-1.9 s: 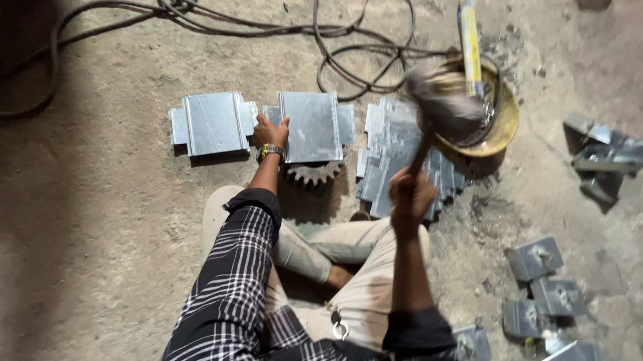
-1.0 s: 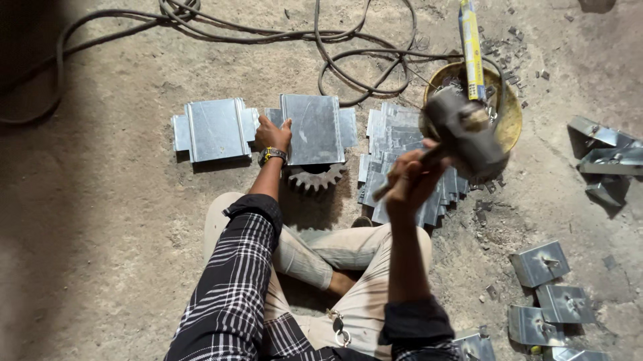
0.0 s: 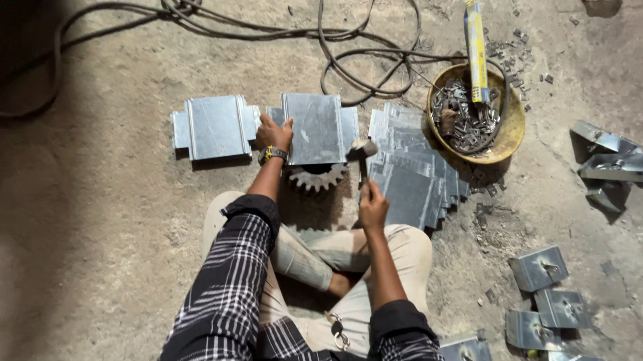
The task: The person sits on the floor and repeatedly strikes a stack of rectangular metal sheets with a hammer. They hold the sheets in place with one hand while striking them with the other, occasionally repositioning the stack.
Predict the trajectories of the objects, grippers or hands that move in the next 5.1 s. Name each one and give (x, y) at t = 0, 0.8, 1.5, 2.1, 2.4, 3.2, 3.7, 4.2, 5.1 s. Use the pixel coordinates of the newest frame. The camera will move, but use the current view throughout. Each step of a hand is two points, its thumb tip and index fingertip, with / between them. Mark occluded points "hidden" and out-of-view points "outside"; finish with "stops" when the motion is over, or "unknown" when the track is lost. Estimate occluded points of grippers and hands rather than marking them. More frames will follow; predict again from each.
hammer with wooden handle: (363, 162) (369, 154) (369, 150) (367, 156) (360, 160) (355, 158) (368, 158) (354, 159) (357, 158)
galvanized metal sheet with side tabs: (313, 128) (312, 132) (311, 136) (314, 137) (313, 141) stops
left hand: (291, 120)/(267, 121) (289, 124)/(266, 124) (290, 127)/(267, 127) (292, 128)/(267, 126) (290, 134)/(260, 129) stops
right hand: (364, 183)/(367, 175) (375, 186)/(374, 166) (374, 182)/(376, 168) (373, 186)/(372, 169) (366, 183)/(367, 174) (356, 182)/(360, 160) (359, 188)/(366, 173) (356, 184)/(358, 168) (360, 182)/(359, 169)

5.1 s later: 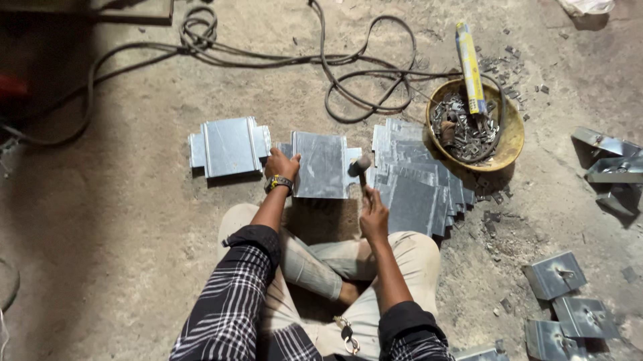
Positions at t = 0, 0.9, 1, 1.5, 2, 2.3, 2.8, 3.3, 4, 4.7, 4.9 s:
hammer with wooden handle: (362, 175) (370, 161) (374, 161) (363, 161) (363, 172) (360, 175) (360, 180) (373, 173) (355, 173) (359, 173) (352, 176)
galvanized metal sheet with side tabs: (320, 165) (319, 201) (319, 199) (317, 196) (319, 196) (319, 194) (320, 193) (319, 189) (317, 182) stops
left hand: (299, 156)/(275, 155) (297, 189)/(273, 188) (296, 188)/(274, 189) (295, 187)/(273, 187) (296, 186)/(274, 186) (296, 186)/(273, 184) (298, 185)/(275, 185) (297, 179)/(274, 179) (296, 174)/(273, 175) stops
right hand: (367, 198)/(364, 186) (373, 188)/(373, 178) (376, 190)/(378, 177) (368, 192)/(370, 178) (366, 202)/(366, 185) (364, 201)/(364, 190) (366, 207)/(361, 202) (377, 203)/(380, 195) (357, 197)/(360, 189) (365, 205)/(368, 197) (356, 199)/(359, 192)

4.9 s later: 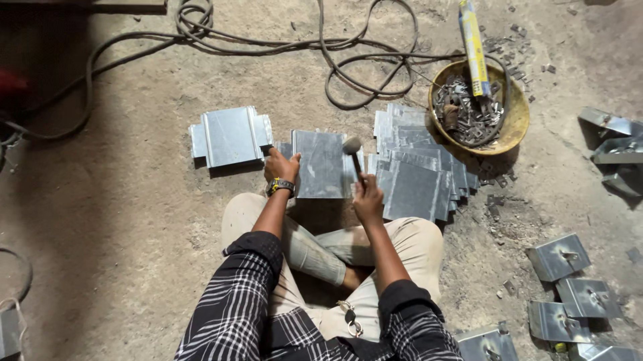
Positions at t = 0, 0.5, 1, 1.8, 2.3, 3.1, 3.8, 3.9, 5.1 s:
galvanized metal sheet with side tabs: (320, 164) (321, 160) (320, 159) (317, 155) (315, 153) (319, 150) (318, 150) (318, 150) (307, 162)
left hand: (299, 156)/(277, 156) (299, 153)/(277, 154) (299, 149)/(277, 150) (297, 146)/(274, 148) (295, 144)/(273, 145) (298, 142)/(274, 144) (297, 142)/(274, 143) (298, 142)/(275, 143) (286, 155)/(263, 150)

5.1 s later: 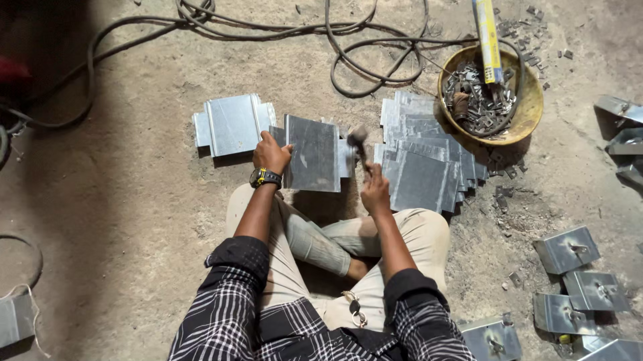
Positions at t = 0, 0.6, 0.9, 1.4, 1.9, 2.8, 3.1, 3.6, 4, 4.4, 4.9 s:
hammer with wooden handle: (361, 150) (368, 148) (358, 157) (360, 154) (368, 149) (360, 157) (366, 158) (363, 159) (369, 157) (359, 165) (359, 155)
galvanized metal sheet with side tabs: (311, 153) (310, 152) (310, 149) (309, 147) (310, 143) (311, 140) (311, 140) (311, 139) (309, 138) (310, 139) (309, 160)
left hand: (291, 146)/(268, 140) (289, 143)/(266, 138) (289, 141)/(267, 136) (289, 139)/(266, 135) (288, 135)/(267, 132) (289, 130)/(267, 126) (290, 130)/(270, 127) (290, 129)/(270, 127) (289, 126)/(269, 123) (288, 129)/(267, 125) (285, 152)/(263, 147)
right hand: (368, 173)/(367, 163) (374, 175)/(377, 172) (367, 177)/(371, 171) (367, 172)/(368, 170) (375, 175)/(374, 171) (369, 177)/(370, 172) (374, 180)/(371, 173) (372, 178)/(370, 169) (372, 185)/(373, 167) (371, 184)/(370, 172) (367, 174)/(370, 166)

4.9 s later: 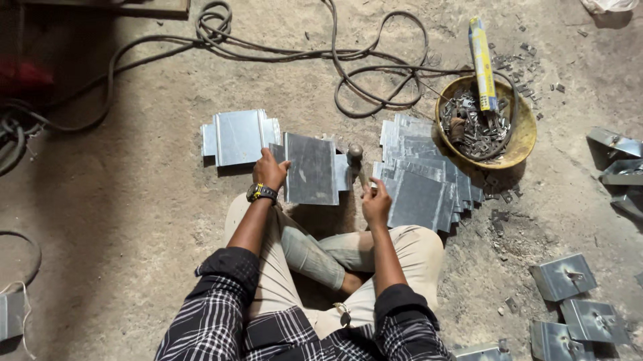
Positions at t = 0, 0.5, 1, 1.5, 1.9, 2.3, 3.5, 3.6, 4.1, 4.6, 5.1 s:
hammer with wooden handle: (359, 165) (358, 157) (366, 163) (390, 169) (375, 171) (364, 173) (396, 163) (427, 159) (361, 165) (418, 168) (506, 157)
galvanized metal sheet with side tabs: (310, 169) (309, 164) (313, 167) (319, 167) (320, 166) (323, 170) (326, 142) (327, 141) (325, 137) (329, 143) (328, 143)
left hand: (288, 162)/(267, 156) (288, 151)/(272, 144) (289, 157)/(272, 148) (353, 224)/(348, 228) (327, 182)/(320, 149) (338, 185)/(306, 165) (306, 141)/(283, 135) stops
right hand: (366, 183)/(369, 176) (366, 180)/(365, 176) (372, 182)/(374, 179) (390, 189)/(396, 188) (375, 193)/(381, 188) (369, 197)/(372, 187) (387, 196)/(386, 200) (401, 189)/(398, 192) (368, 185)/(369, 188) (388, 178)/(385, 179) (429, 166)/(421, 171)

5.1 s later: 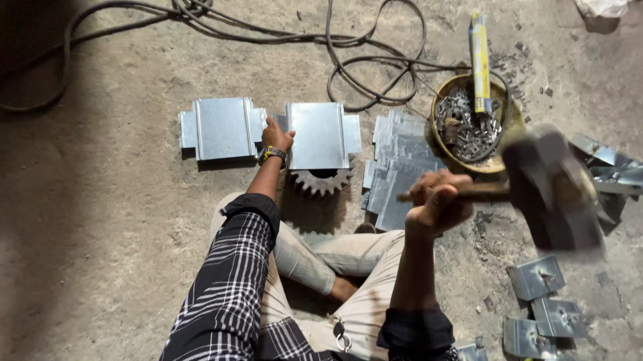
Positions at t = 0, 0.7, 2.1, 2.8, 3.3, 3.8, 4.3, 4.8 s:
hammer with wooden handle: (522, 191) (534, 216) (398, 169) (366, 162) (489, 198) (469, 139) (378, 145) (366, 159)
galvanized metal sheet with side tabs: (316, 135) (317, 138) (318, 144) (319, 148) (319, 151) (320, 152) (317, 155) (317, 160)
left hand: (293, 133)/(271, 125) (293, 133)/(270, 123) (295, 137)/(275, 129) (296, 141)/(276, 132) (294, 144)/(273, 135) (296, 152)/(275, 140) stops
right hand: (439, 188)/(429, 191) (447, 206)/(433, 193) (376, 184)/(372, 186) (360, 179)/(358, 186) (425, 196)/(416, 188) (417, 179)/(411, 182) (374, 182)/(370, 185) (364, 180)/(364, 182)

